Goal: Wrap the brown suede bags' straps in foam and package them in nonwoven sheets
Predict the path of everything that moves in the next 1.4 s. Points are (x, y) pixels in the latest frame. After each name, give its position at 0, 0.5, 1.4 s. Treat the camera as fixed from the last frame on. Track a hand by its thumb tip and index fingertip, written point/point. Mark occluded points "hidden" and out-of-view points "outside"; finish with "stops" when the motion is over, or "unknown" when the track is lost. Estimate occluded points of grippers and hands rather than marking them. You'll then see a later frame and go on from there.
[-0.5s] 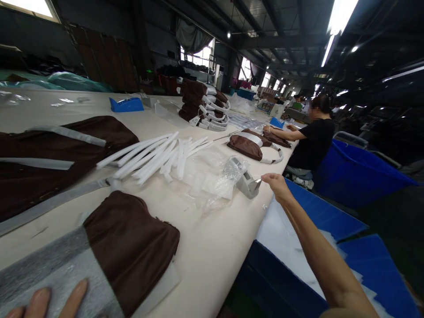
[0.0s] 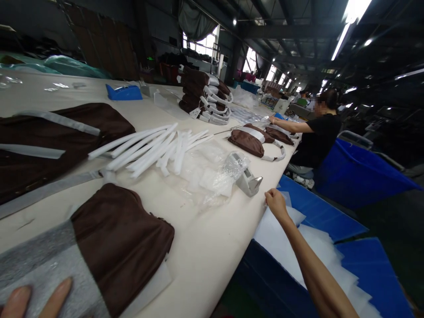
right hand: (265, 191)/(266, 196) outside/(176, 311) outside

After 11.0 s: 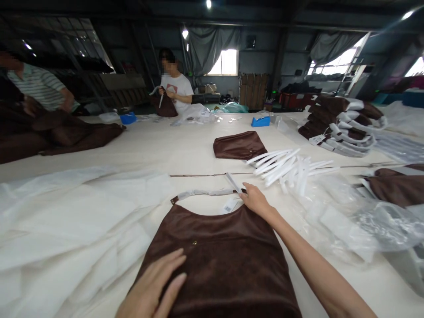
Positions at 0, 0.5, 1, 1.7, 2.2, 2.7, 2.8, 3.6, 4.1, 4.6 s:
brown suede shoulder bag: (215, 265) (215, 255) (214, 257) (217, 245) (213, 249) (208, 253) (205, 257) (190, 288) (189, 284) (171, 297)
small white foam sheet: hidden hidden hidden hidden hidden hidden (375, 233) (284, 236) (281, 228) (268, 226)
left hand: (177, 281)/(184, 259) (200, 264)/(210, 247) (255, 203)/(249, 201) (281, 217)/(278, 217) (283, 225)/(279, 226) (284, 226)/(280, 226) (283, 226)/(279, 223) (271, 227)/(269, 218) (271, 227)/(268, 217) (264, 231)/(251, 215)
right hand: (238, 193)/(240, 186) (239, 204)/(236, 204) (260, 236)/(257, 217) (302, 277)/(293, 258) (348, 229)/(350, 221) unknown

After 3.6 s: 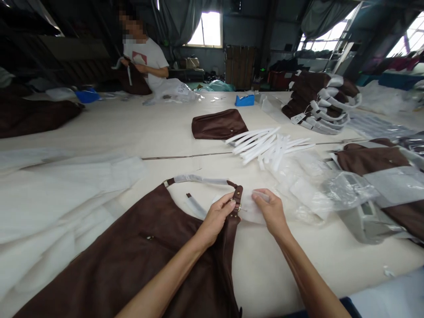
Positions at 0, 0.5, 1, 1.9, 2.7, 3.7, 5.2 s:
brown suede shoulder bag: (149, 265) (145, 262) (129, 275) (152, 255) (155, 255) (162, 243) (139, 253)
small white foam sheet: (252, 208) (249, 202) (236, 201) (238, 201) (227, 199) (224, 201) (225, 205)
left hand: (238, 201)/(239, 193) (236, 201)/(237, 192) (232, 206)/(222, 193) (240, 194)/(239, 195) (235, 192)/(231, 193) (227, 198)/(233, 198) (224, 196)/(234, 207)
right hand: (254, 194)/(254, 195) (247, 193)/(248, 193) (236, 199)/(236, 196) (242, 200)/(242, 195) (239, 199)/(232, 202) (226, 200)/(226, 209) (227, 197)/(222, 196)

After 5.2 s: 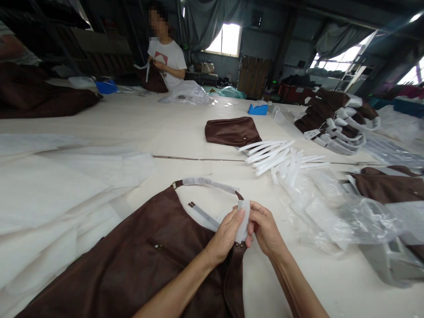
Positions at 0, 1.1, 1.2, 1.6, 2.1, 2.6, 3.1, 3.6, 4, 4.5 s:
brown suede shoulder bag: (149, 265) (159, 267) (160, 264) (179, 244) (214, 226) (242, 252) (243, 254) (186, 232) (177, 240) (185, 230)
small white foam sheet: (242, 220) (249, 226) (250, 226) (259, 222) stops
piece of clear tape: hidden hidden hidden hidden hidden hidden outside (343, 242) (266, 228) (259, 225)
left hand: (244, 210)/(252, 224) (257, 220)/(256, 224) (259, 223)/(259, 225) (262, 223)/(259, 231) (261, 224)/(252, 231) (260, 225)/(251, 229) (262, 222)/(252, 228) (263, 226)/(256, 235) (261, 224)/(256, 237) (261, 223)/(259, 234)
right hand: (246, 211)/(238, 208) (251, 206)/(241, 211) (253, 206)/(242, 211) (265, 204)/(251, 211) (320, 239)/(311, 240) (418, 239)/(421, 253) outside (418, 294)/outside (274, 231)/(276, 239) (264, 226)/(267, 236)

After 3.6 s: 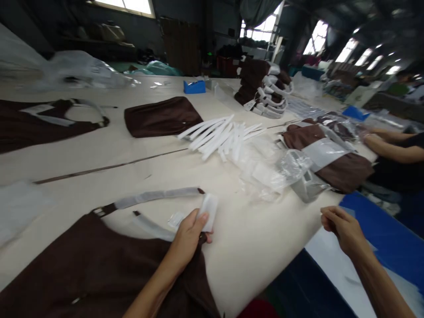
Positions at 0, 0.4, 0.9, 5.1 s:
brown suede shoulder bag: (99, 278) (83, 299) (93, 279) (127, 308)
small white foam sheet: (208, 212) (205, 214) (204, 212) (232, 209)
piece of clear tape: (272, 195) (209, 216) (206, 214) hidden
left hand: (209, 213)/(207, 224) (206, 213)/(207, 225) (205, 212)/(209, 221) (141, 234)/(153, 230)
right hand: (316, 205)/(322, 213) (215, 216)/(221, 221) (209, 213)/(217, 219) (296, 183)/(296, 185)

